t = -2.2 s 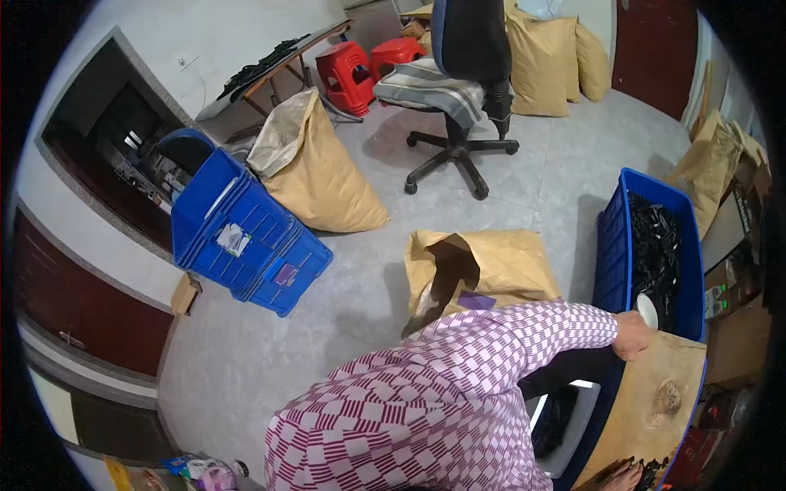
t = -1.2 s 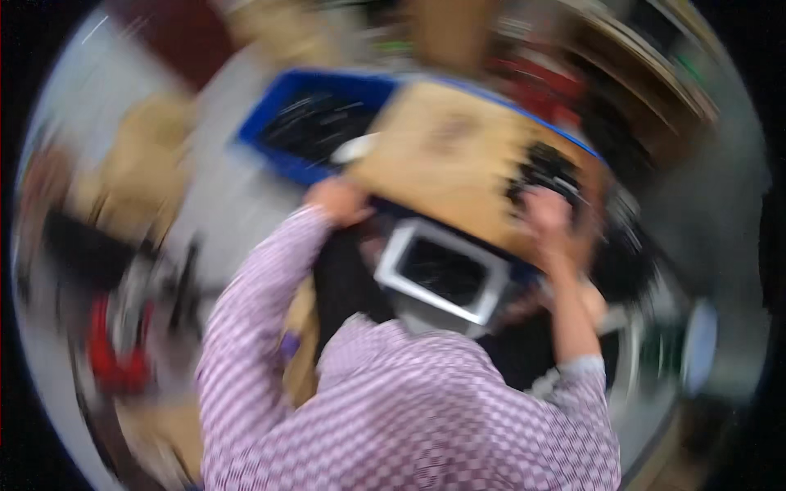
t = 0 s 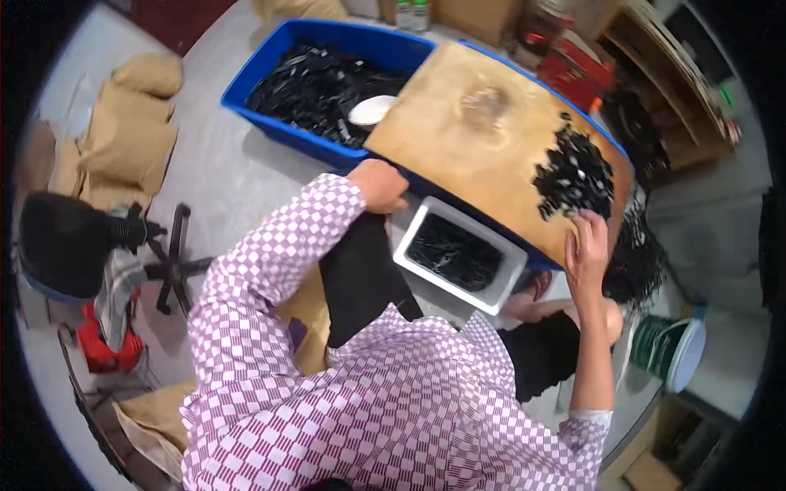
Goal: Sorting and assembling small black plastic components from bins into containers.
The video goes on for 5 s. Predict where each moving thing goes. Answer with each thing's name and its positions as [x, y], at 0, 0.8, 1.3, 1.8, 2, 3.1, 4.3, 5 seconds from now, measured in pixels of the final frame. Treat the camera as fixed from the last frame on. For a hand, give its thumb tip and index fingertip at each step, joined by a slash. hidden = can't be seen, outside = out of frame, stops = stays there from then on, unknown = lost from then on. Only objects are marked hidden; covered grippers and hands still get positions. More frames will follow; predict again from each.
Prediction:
white paper bowl with red band: [372, 110] [390, 127] [365, 58] [372, 73] [373, 74] [381, 74] [512, 108] [395, 50]
scoop of black plastic clips: hidden hidden hidden hidden hidden [370, 78] [494, 102] [472, 135]
left hand: [405, 207]/[393, 193] [315, 119]/[309, 130] [324, 111]/[308, 133] [325, 101]/[308, 126] [318, 100]/[301, 125] [370, 72]/[355, 74] [499, 98]/[480, 81] [365, 91]/[349, 90]
right hand: [576, 230]/[579, 217] [400, 119]/[403, 112] [388, 60]/[371, 45] [387, 80]/[375, 62] [386, 84]/[384, 63] [382, 85]/[384, 69] [516, 121]/[534, 92] [430, 65]/[409, 34]

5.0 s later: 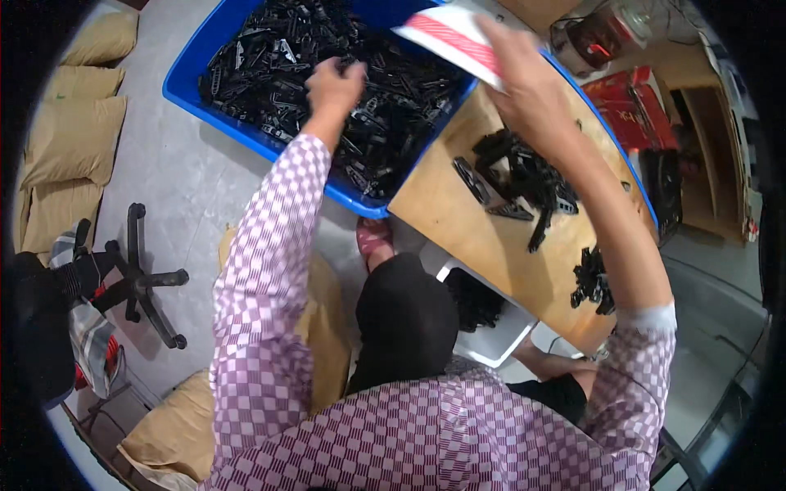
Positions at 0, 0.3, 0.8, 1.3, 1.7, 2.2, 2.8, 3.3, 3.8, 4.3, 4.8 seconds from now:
white paper bowl with red band: [452, 43] [405, 55] [402, 67] [434, 78] [406, 84] [419, 82] [456, 42] [571, 131] [582, 150] [590, 137] [595, 175]
scoop of black plastic clips: hidden hidden hidden hidden [390, 112] [398, 92] [446, 54] [576, 149] [574, 180] [555, 189] [555, 189]
left hand: [369, 76]/[344, 68] [323, 131]/[303, 146] [342, 102]/[321, 127] [376, 108]/[360, 129] [350, 96]/[342, 119] [380, 71]/[372, 88] [450, 18]/[411, 17] [604, 121]/[569, 98] [580, 157]/[553, 118] [559, 159]/[550, 113] [532, 155]/[523, 109]
right hand: [496, 78]/[485, 24] [417, 59]/[394, 35] [417, 71]/[399, 45] [438, 87]/[431, 66] [402, 91]/[401, 74] [407, 94]/[409, 65] [466, 64]/[471, 33] [599, 174]/[607, 137] [615, 196]/[629, 163] [610, 190]/[645, 164] [634, 246]/[660, 213]

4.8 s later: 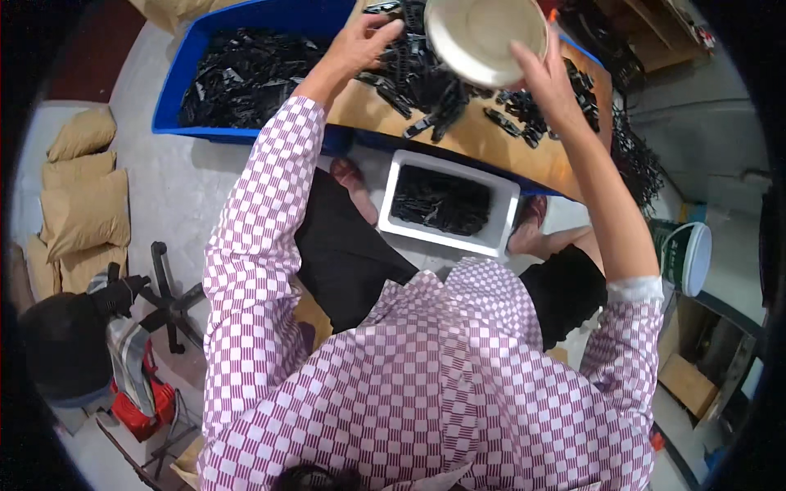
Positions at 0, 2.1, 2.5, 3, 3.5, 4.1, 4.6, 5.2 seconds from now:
white paper bowl with red band: [485, 34] [305, 115] stops
black plastic clip: hidden hidden hidden hidden hidden hidden [446, 211] [425, 267]
left hand: [388, 36]/[371, 16] [252, 91]/[252, 92] [257, 86]/[256, 89] [271, 82]/[271, 84] [285, 73]/[279, 71] [355, 72]/[340, 72] [398, 132]/[387, 122] [425, 252]/[423, 247]
right hand: [509, 37]/[525, 6] [474, 210]/[474, 194] [467, 211]/[459, 206] [468, 221]/[466, 218] [479, 224]/[477, 218] [418, 193]/[428, 188] [459, 220]/[464, 216] [457, 271]/[457, 265]

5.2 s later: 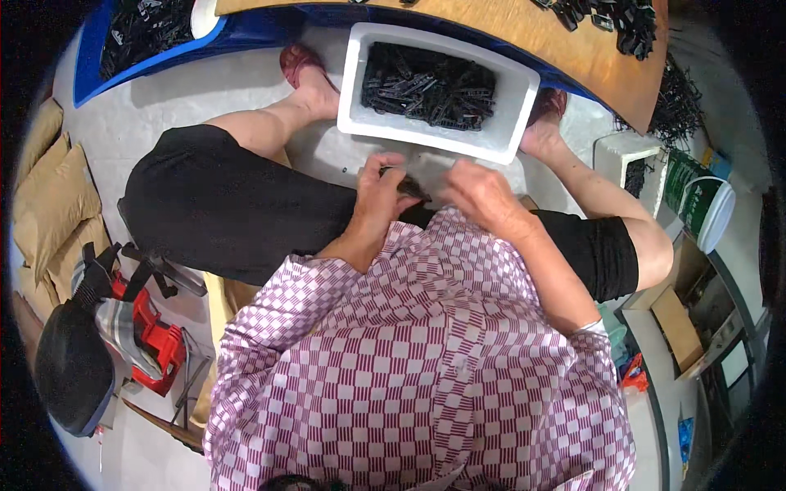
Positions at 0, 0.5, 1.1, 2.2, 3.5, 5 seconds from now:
black plastic clip: [405, 184] [430, 181] [433, 181] [436, 180] [428, 179] [450, 183]
left hand: [404, 165]/[402, 156] [443, 182]/[448, 173] [448, 182]/[451, 175] [453, 184]/[453, 178] [447, 181]/[446, 180] [464, 186]/[464, 180]
right hand: [447, 191]/[448, 183] [468, 127]/[463, 122] [477, 114]/[475, 97] [444, 103]/[429, 93] [428, 185]/[430, 142] [440, 81]/[436, 75]

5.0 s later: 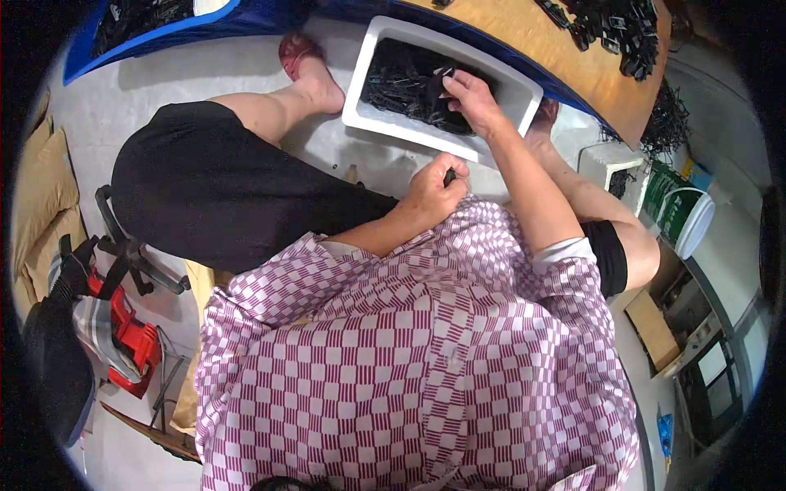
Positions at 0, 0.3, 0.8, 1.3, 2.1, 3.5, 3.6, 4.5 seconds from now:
right hand: [443, 80]/[439, 74] [457, 92]/[446, 89] [414, 85]/[425, 73] [415, 78]/[430, 74] [464, 125]/[465, 123] [446, 96]/[448, 81] [442, 94]/[450, 85] [465, 108]/[473, 113]

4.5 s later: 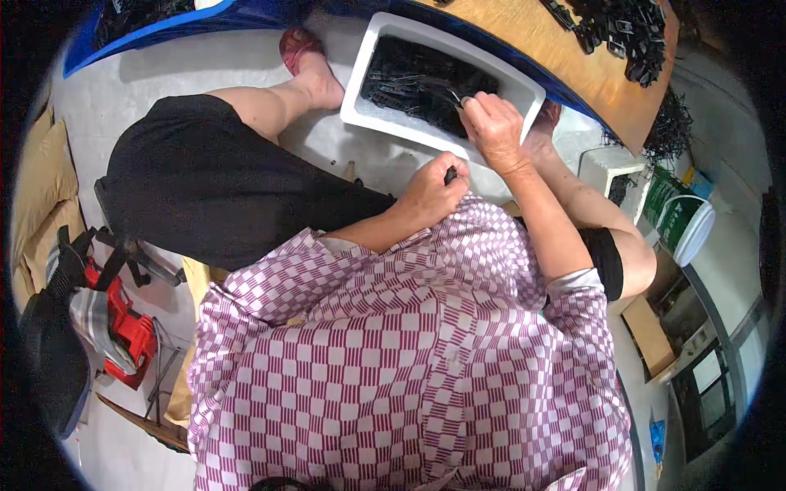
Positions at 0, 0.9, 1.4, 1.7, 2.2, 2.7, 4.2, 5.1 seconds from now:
white foam box of black clips: [441, 87] [441, 87] [441, 87] [441, 87] [441, 87] [441, 87] [441, 87] [464, 113]
black plastic clip: [451, 174] [451, 179] [451, 179] [449, 170] [443, 151] [435, 142] hidden hidden
small bunch of black plastic clips: hidden hidden [420, 98] [444, 104] [458, 115] [453, 111] hidden hidden
left hand: [464, 179]/[465, 175] [464, 181]/[461, 177] [462, 182]/[462, 176] [452, 150]/[461, 162] [408, 77]/[468, 96] [436, 88]/[457, 91] outside outside
right hand: [465, 109]/[474, 114] [386, 102]/[371, 91] [420, 110]/[413, 103] [452, 119]/[455, 110] [471, 149]/[475, 146] [467, 134]/[478, 127] outside [467, 155]/[468, 147]

